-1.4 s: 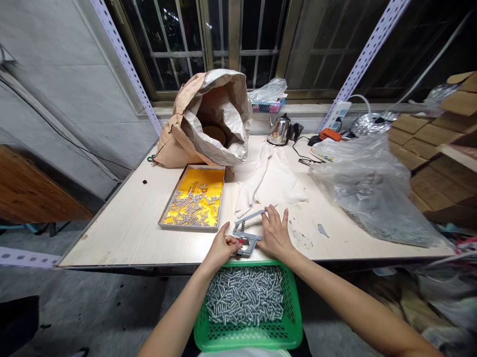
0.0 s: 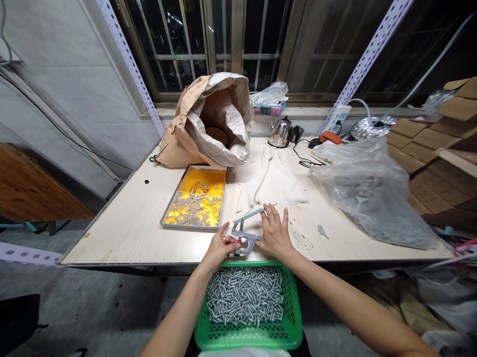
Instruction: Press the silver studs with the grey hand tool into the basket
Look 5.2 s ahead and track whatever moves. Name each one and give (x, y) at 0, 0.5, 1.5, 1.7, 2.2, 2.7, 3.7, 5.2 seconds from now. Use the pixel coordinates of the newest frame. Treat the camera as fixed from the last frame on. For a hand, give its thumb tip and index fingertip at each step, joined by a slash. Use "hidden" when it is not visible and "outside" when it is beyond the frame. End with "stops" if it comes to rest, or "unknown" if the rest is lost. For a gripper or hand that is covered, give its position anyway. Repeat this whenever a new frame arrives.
left hand: (243, 244)/(229, 224) (227, 232)/(225, 229) (225, 228)/(225, 230) (220, 218)/(218, 218) (215, 219)/(215, 219) (239, 242)/(236, 238) (241, 249)/(237, 248) (207, 211)/(210, 214)
right hand: (254, 234)/(260, 211) (259, 231)/(260, 226) (273, 239)/(268, 218) (268, 236)/(264, 219) (265, 233)/(262, 218) (263, 234)/(259, 215) (260, 236)/(259, 213) (265, 235)/(263, 218)

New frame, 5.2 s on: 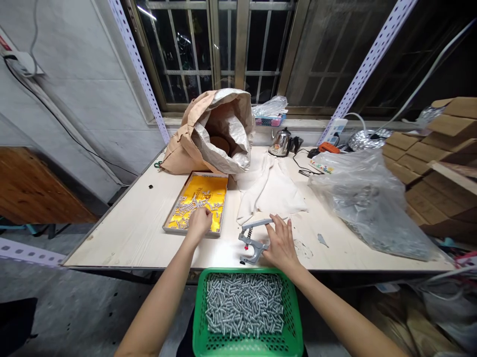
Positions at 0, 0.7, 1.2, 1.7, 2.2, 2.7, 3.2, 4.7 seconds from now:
grey hand press tool: (256, 245) (253, 243) (252, 240) (250, 243) (249, 244) (246, 239) (248, 246) (247, 247)
left hand: (209, 216)/(211, 220) (207, 215)/(210, 215) (230, 234)/(229, 234) (241, 252)/(236, 253) (242, 253)/(236, 255) (234, 238)/(236, 249) (234, 255)/(231, 265) (240, 260)/(236, 260)
right hand: (266, 242)/(264, 225) (258, 239)/(260, 222) (260, 237)/(259, 219) (257, 239)/(257, 219) (257, 237)/(256, 226) (251, 237)/(253, 232) (257, 240)/(256, 217) (254, 241)/(255, 219)

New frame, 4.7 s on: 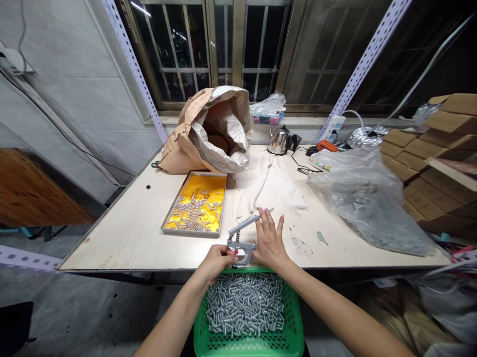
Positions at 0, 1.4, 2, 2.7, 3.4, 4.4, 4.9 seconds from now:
grey hand press tool: (247, 247) (252, 245) (253, 244) (255, 240) (250, 244) (250, 236) (250, 244)
left hand: (241, 260)/(236, 260) (211, 226)/(214, 229) (206, 209)/(206, 210) (224, 202)/(225, 203) (241, 254)/(235, 229) (241, 241)/(242, 250) (229, 249)/(229, 255)
right hand: (254, 241)/(255, 218) (260, 240)/(257, 221) (258, 238)/(257, 222) (262, 235)/(262, 218) (259, 237)/(258, 218) (258, 234)/(258, 229) (262, 244)/(261, 224)

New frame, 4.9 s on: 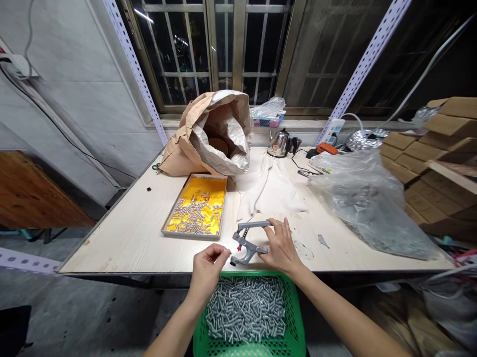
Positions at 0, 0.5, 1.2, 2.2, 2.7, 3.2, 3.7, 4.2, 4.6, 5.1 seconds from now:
grey hand press tool: (250, 247) (256, 247) (256, 248) (255, 244) (250, 237) (250, 245) (250, 247) (249, 251) (250, 254) (249, 248)
left hand: (229, 252)/(229, 258) (207, 203)/(208, 206) (214, 204)/(212, 206) (205, 220)/(208, 217) (226, 239)/(223, 233) (233, 247)/(228, 249) (243, 256)/(238, 257) (240, 262)/(237, 262) (244, 267)/(245, 265) (245, 261)/(241, 262)
right hand: (262, 247)/(261, 226) (270, 247)/(265, 234) (270, 248)/(266, 236) (268, 245)/(264, 232) (263, 238)/(260, 218) (264, 246)/(257, 222) (265, 248)/(256, 222) (265, 252)/(256, 226) stops

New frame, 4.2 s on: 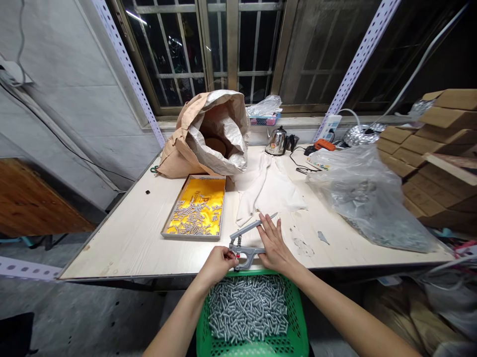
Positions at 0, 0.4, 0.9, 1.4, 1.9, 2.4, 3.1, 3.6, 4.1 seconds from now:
grey hand press tool: (250, 251) (251, 253) (250, 247) (248, 235) (249, 243) (256, 250) (254, 250) (256, 242) (253, 242)
left hand: (241, 261)/(237, 262) (245, 267)/(246, 265) (246, 260)/(241, 262) (230, 235)/(234, 243) (241, 251)/(239, 257) (203, 212)/(207, 211) (224, 197)/(222, 196) (226, 216)/(226, 217) (245, 252)/(238, 253)
right hand: (266, 251)/(255, 225) (266, 250)/(256, 224) (260, 243)/(255, 226) (257, 235)/(260, 232) (261, 238)/(257, 218) (271, 244)/(263, 223) (269, 243)/(260, 224) (271, 239)/(265, 218) (264, 240)/(261, 217)

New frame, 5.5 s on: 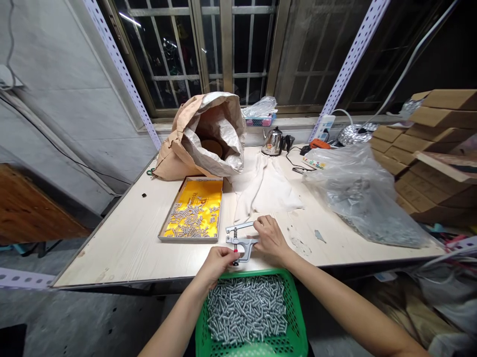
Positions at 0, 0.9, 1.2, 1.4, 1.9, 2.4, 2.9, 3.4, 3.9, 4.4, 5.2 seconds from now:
grey hand press tool: (246, 242) (261, 255) (263, 253) (257, 253) (259, 251) (247, 245) (249, 246) (250, 249) (249, 247) (248, 239) (250, 259)
left hand: (242, 253)/(239, 260) (217, 188)/(217, 190) (224, 183)/(221, 181) (225, 185)/(223, 183) (223, 199)/(222, 200) (237, 254)/(237, 257) (241, 253)/(241, 254) (238, 259)/(239, 263) (237, 257)/(240, 262) (226, 243)/(235, 248) (234, 267)/(232, 274)
right hand: (253, 236)/(255, 230) (270, 249)/(266, 234) (272, 249)/(268, 235) (267, 247)/(263, 233) (270, 245)/(267, 231) (258, 243)/(252, 223) (260, 244)/(258, 221) (260, 247)/(259, 224) (261, 247)/(257, 223) (253, 239)/(257, 237) (263, 252)/(261, 227)

